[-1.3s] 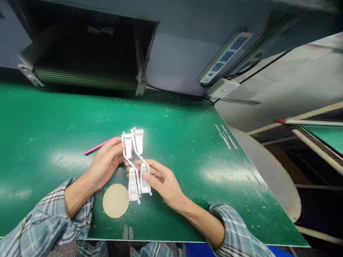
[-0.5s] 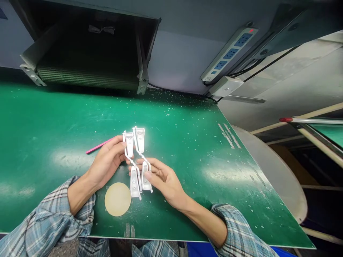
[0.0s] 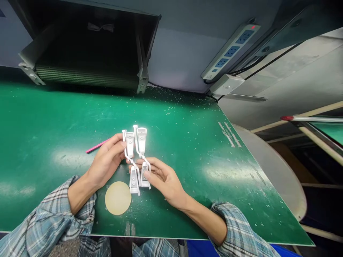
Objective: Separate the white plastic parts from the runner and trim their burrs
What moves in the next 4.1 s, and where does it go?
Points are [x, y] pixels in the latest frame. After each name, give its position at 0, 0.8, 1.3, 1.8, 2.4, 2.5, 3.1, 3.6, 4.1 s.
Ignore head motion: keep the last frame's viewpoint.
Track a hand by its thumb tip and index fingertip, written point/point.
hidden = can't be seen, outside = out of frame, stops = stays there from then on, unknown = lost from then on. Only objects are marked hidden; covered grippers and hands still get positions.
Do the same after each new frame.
white plastic runner: [132, 161] [132, 162] [131, 160] [124, 165] [131, 161] [131, 160] [134, 161] [142, 157] [138, 165]
white plastic runner: [143, 156] [143, 156] [148, 146] [154, 141] stops
white plastic part: [130, 143] [130, 143] [126, 142] [120, 146] [125, 142] [125, 141] [130, 142] [129, 147] hidden
white plastic part: [134, 181] [134, 181] [135, 179] [131, 186] [137, 178] [136, 179] [135, 182] [145, 179] [143, 172]
white plastic part: [141, 138] [142, 138] [145, 131] [148, 130] stops
white plastic part: [145, 176] [146, 176] [153, 163] [165, 155] stops
left hand: [128, 142]/[132, 141] [130, 142]/[133, 143] [127, 142]/[131, 140] [125, 147]/[131, 141] [133, 150]/[131, 130] [133, 150]/[130, 130] [136, 151]/[131, 139] [129, 153]/[131, 141] [138, 163]/[146, 159]
right hand: [145, 172]/[138, 163] [145, 172]/[137, 163] [151, 158]/[143, 150] [151, 164]/[141, 161] [134, 188]/[132, 177] [139, 179]/[131, 180] [137, 185]/[124, 179] [144, 171]/[131, 168] [139, 166]/[136, 172]

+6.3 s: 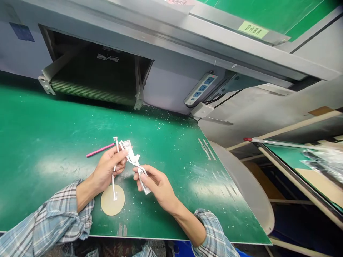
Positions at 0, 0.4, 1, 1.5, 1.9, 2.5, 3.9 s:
white plastic runner: [137, 165] [136, 167] [134, 164] [132, 161] [129, 162] [130, 164] [133, 161]
white plastic part: [144, 181] [140, 185] [137, 187] [135, 180] [132, 183] [132, 183] [139, 180]
left hand: [130, 149]/[125, 155] [129, 149]/[124, 158] [127, 147]/[128, 151] [131, 150]/[130, 146] [126, 149]/[131, 151] [132, 154]/[131, 148] [133, 159]/[138, 157]
right hand: [141, 174]/[133, 171] [142, 177]/[129, 171] [140, 181]/[131, 172] [139, 174]/[131, 169] [143, 171]/[131, 170] [133, 178]/[123, 176] [135, 170]/[128, 175]

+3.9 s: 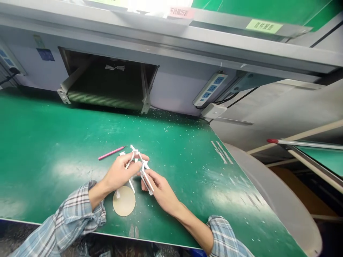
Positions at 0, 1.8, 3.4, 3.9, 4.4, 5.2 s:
white plastic runner: [120, 175] [284, 199] hidden hidden hidden hidden
white plastic runner: [141, 164] [287, 196] hidden hidden hidden hidden
white plastic part: [146, 165] [146, 165] hidden [160, 173] [161, 175] [156, 179]
pink craft knife: [111, 153] [120, 148] hidden [142, 168] [142, 175] [142, 182]
left hand: [142, 161]/[146, 160] [120, 149]/[121, 144] unknown
right hand: [144, 173]/[137, 178] [298, 166]/[293, 185] unknown

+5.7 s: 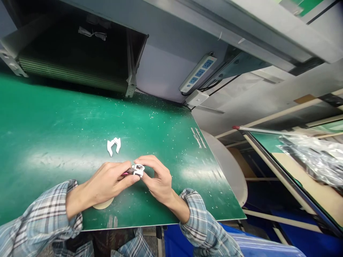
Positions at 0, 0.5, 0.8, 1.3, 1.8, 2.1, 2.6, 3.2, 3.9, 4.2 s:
white plastic part: [138, 170] [138, 171] [138, 170] [136, 162] [137, 162] [137, 163] [136, 162] [143, 157] [142, 158] [138, 163]
pink craft knife: [124, 173] [123, 175] [123, 175] [117, 163] [108, 163] [107, 163] [107, 163] [127, 161] [127, 162] [118, 150]
left hand: [135, 175]/[124, 179] [136, 176]/[126, 182] [135, 176]/[124, 182] [128, 163]/[127, 156] [131, 164]/[117, 164] [130, 164]/[117, 165] [130, 164]/[117, 166] [128, 163]/[133, 157] [129, 164]/[132, 157] [121, 155]/[124, 146]
right hand: [137, 169]/[135, 163] [137, 170]/[135, 165] [137, 170]/[135, 165] [137, 168]/[133, 158] [136, 167]/[133, 160] [136, 167]/[134, 161] [136, 167]/[134, 160] [147, 153]/[136, 147] [146, 155]/[137, 150] [143, 159]/[132, 157]

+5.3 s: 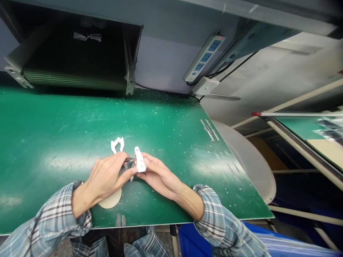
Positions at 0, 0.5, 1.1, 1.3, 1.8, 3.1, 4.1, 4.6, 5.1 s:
white plastic part: [140, 161] [139, 163] [138, 167] [146, 154] [154, 158] [156, 174] [155, 164] [154, 165] [155, 162]
white plastic part: [132, 178] [132, 178] [132, 178] [132, 178] [135, 160] [143, 172] [139, 162] [140, 164] [140, 160]
pink craft knife: [124, 162] [126, 163] [124, 175] [116, 165] [117, 162] [128, 175] [116, 163] [111, 165] [115, 166]
left hand: [134, 167]/[126, 164] [141, 174]/[126, 167] [140, 179]/[125, 183] [133, 165]/[123, 169] [132, 162]/[134, 158] [139, 175]/[128, 180] [131, 163]/[125, 162] [135, 166]/[120, 168] [133, 167]/[123, 167]
right hand: [144, 159]/[135, 155] [143, 161]/[134, 157] [142, 167]/[133, 161] [150, 154]/[142, 151] [140, 162]/[136, 151] [143, 167]/[136, 164] [139, 163]/[136, 160] [138, 165]/[139, 165] [141, 160]/[137, 159]

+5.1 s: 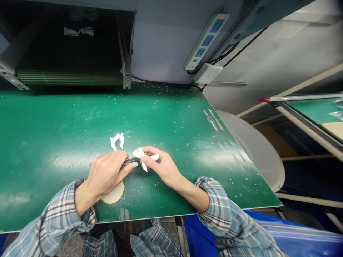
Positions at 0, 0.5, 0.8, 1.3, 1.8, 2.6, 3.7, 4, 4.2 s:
white plastic part: [155, 157] [153, 159] [153, 160] [151, 163] [152, 162] [149, 167] [152, 165] stops
white plastic part: [140, 156] [143, 152] [143, 153] [142, 155] [137, 154] [138, 157] [139, 159] [146, 153] [149, 158]
pink craft knife: [115, 163] [128, 161] [127, 161] [126, 155] [119, 164] [123, 157] [121, 170] [105, 145] [106, 146]
left hand: [133, 163]/[124, 164] [132, 162]/[134, 158] [132, 163]/[134, 159] [129, 158]/[127, 154] [134, 160]/[129, 159] [129, 159]/[125, 161] [137, 168]/[122, 177] [114, 144]/[111, 136] [115, 145]/[113, 142]
right hand: [140, 156]/[136, 155] [147, 147]/[136, 149] [147, 148]/[135, 150] [144, 149]/[134, 154] [140, 157]/[134, 149] [143, 153]/[135, 155] [142, 155]/[136, 156] [148, 147]/[138, 149] [142, 153]/[140, 155]

